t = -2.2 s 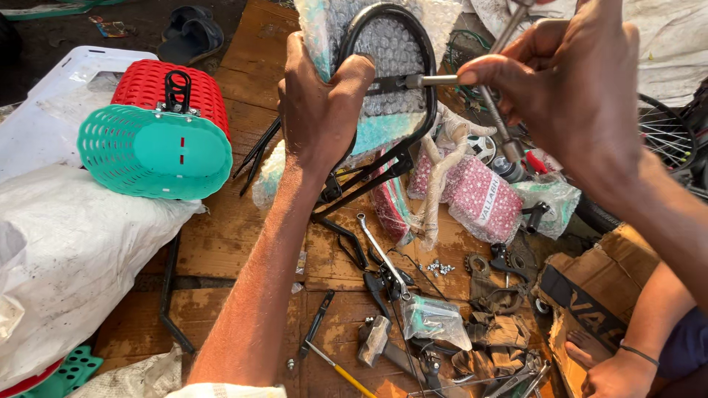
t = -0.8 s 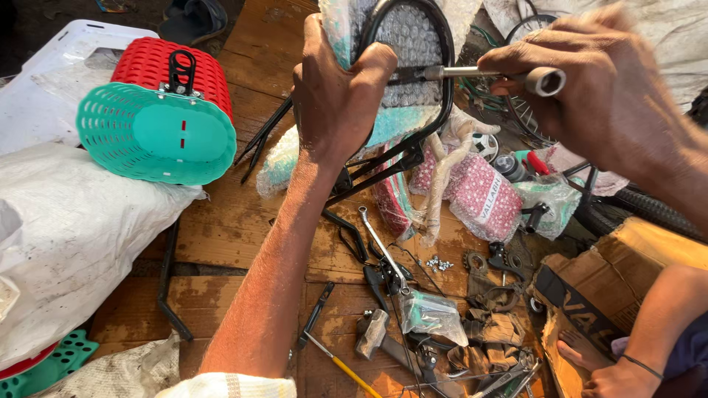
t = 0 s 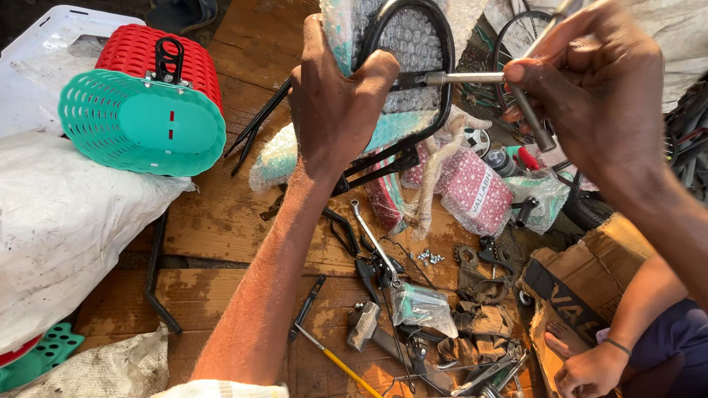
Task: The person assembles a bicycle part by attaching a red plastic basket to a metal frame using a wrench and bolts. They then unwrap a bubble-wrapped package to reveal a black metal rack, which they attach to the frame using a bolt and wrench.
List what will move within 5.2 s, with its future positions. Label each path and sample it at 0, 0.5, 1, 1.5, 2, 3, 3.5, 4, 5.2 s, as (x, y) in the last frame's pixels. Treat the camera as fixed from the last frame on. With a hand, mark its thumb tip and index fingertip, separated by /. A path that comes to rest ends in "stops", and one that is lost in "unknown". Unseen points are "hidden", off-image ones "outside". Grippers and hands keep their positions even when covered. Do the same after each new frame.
Y-shaped metal socket wrench: (512, 76) (511, 85) (510, 85) (511, 70) (508, 87) (505, 70) (558, 59) (477, 81) (473, 77)
left hand: (377, 60)/(337, 28) (384, 67)/(355, 45) (384, 61)/(328, 25) (389, 59)/(336, 29) (383, 67)/(348, 35) (381, 67)/(321, 18) (390, 39)/(333, 29) (397, 39)/(337, 22) (402, 41)/(341, 17)
right hand: (525, 68)/(550, 52) (502, 90)/(518, 81) (511, 62)/(563, 25) (504, 104)/(510, 68) (497, 76)/(543, 33) (498, 70)/(518, 99) (525, 74)/(520, 68) (477, 96)/(461, 67) (470, 87)/(444, 56)

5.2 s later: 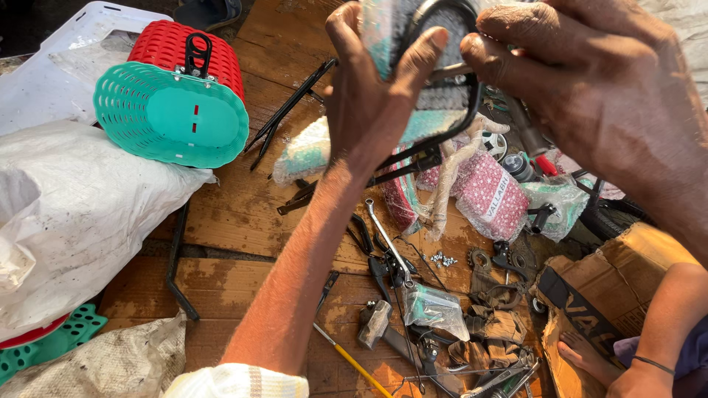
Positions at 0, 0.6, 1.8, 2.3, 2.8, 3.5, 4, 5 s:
black metal rack with bubble-wrapped seat: (418, 104) (423, 114) (418, 101) (415, 94) (428, 113) (387, 92) (300, 90) (363, 170)
Y-shaped metal socket wrench: (503, 75) (505, 87) (493, 64) (496, 65) (511, 94) (454, 230) (304, 264) hidden
left hand: (432, 39)/(370, 15) (443, 98)/(437, 74) (431, 81)/(426, 65) (425, 72)/(418, 55) (443, 92)/(441, 77) (388, 48)/(322, 5) (199, 69)/(206, 58) (287, 171)/(295, 182)
right hand: (500, 85)/(476, 53) (498, 81)/(487, 70) (496, 72)/(487, 42) (505, 100)/(503, 57) (521, 117)/(493, 92) (448, 242)/(439, 227) (422, 210)/(360, 221) (395, 167)/(398, 147)

